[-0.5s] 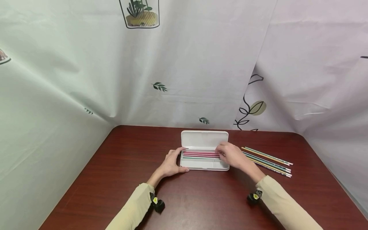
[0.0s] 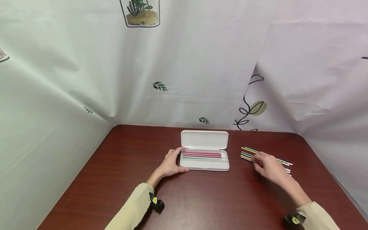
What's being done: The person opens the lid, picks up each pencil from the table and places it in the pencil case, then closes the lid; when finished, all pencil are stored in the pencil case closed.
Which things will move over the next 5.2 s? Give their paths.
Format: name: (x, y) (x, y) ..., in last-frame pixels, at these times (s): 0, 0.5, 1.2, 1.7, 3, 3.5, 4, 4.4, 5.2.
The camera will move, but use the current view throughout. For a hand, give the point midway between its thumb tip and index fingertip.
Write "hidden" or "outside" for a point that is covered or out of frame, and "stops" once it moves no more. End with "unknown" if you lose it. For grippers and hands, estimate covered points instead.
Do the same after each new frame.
black pencil: (266, 165) (266, 165) (265, 166) (264, 166) (252, 160) (237, 156) (224, 155) (212, 154) (204, 157)
right hand: (252, 165) (271, 173) (275, 176) (275, 174) (262, 167) (247, 162) (235, 160) (227, 158) (214, 157)

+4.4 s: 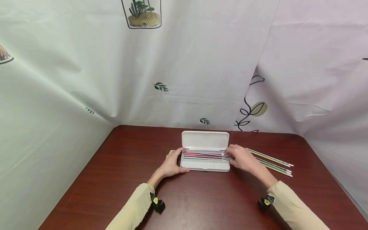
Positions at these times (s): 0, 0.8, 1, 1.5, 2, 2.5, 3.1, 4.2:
black pencil: (213, 155) (205, 157) stops
right hand: (228, 159) (215, 158) (214, 158) (225, 156) (264, 168) (280, 176) stops

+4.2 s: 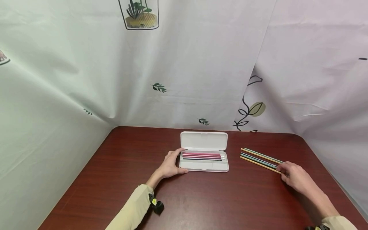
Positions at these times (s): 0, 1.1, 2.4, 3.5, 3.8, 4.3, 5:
yellow pencil: (265, 167) (250, 161) (219, 157) (204, 157) stops
right hand: (280, 176) (267, 169) (235, 162) (218, 160) (216, 160) (215, 161) (247, 160)

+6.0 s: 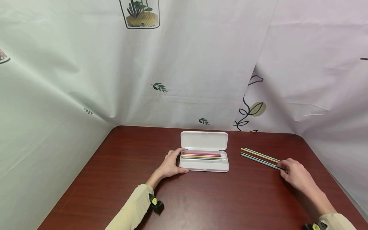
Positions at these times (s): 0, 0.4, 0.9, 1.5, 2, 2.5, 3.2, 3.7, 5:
light blue pencil: (265, 163) (265, 163) (265, 163) (264, 163) (254, 160) (241, 159) (221, 157) (210, 156) (203, 159)
right hand: (280, 172) (281, 172) (281, 173) (279, 173) (270, 169) (258, 166) (237, 162) (228, 160) (217, 159)

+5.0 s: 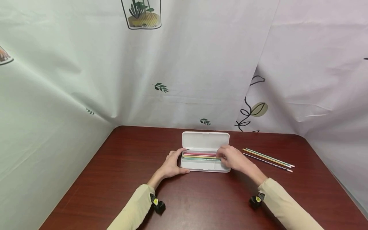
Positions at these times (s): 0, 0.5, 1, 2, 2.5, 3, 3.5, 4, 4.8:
dark purple pencil: (267, 162) (267, 162) (267, 162) (267, 162) (267, 163) (262, 160) (252, 158) (237, 155) (213, 153)
right hand: (219, 160) (250, 160) (280, 169) (283, 171) (283, 171) (278, 169) (268, 166) (252, 161) (228, 157)

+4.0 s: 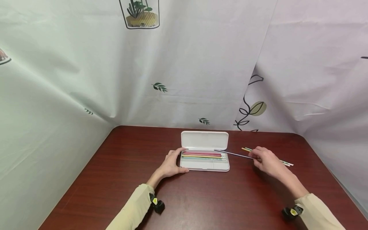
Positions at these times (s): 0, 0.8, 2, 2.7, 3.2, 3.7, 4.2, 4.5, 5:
dark purple pencil: (236, 155) (212, 152) (204, 153) stops
right hand: (251, 161) (227, 157) (217, 157) (249, 154) (276, 163) (279, 165) (279, 166) (279, 166) (273, 165)

